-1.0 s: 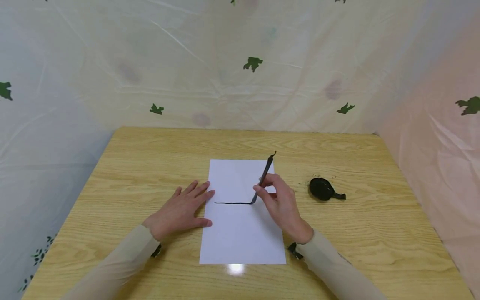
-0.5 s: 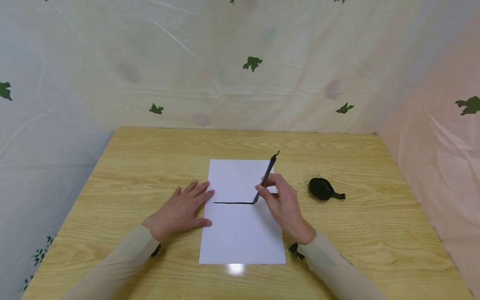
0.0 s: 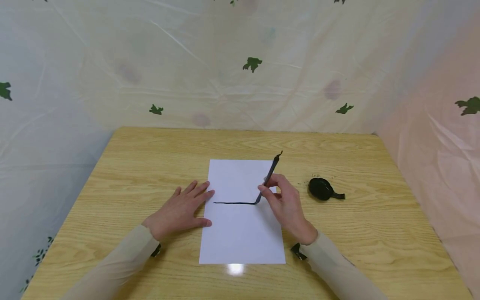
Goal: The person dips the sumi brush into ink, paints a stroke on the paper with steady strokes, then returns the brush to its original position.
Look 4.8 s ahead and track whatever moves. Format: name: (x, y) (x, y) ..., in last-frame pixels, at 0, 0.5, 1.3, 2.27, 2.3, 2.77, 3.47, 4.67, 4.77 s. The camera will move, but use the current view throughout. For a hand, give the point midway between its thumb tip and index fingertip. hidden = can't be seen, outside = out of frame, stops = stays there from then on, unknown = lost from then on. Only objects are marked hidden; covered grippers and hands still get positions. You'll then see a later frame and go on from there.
black sumi brush: (269, 177) (271, 177) (276, 177) (280, 177) (281, 177) (292, 177) (306, 179) (358, 182) (363, 183)
right hand: (263, 186) (266, 185) (270, 185) (273, 185) (274, 185) (283, 183) (297, 183) (343, 183) (346, 183)

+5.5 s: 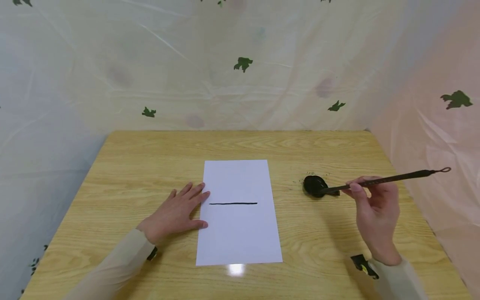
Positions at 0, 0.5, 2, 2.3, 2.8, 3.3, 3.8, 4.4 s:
black sumi brush: (377, 181) (373, 185) (339, 205) (334, 208) (329, 211) stops
right hand: (358, 182) (358, 180) (338, 202) (334, 207) (332, 211) (335, 211) stops

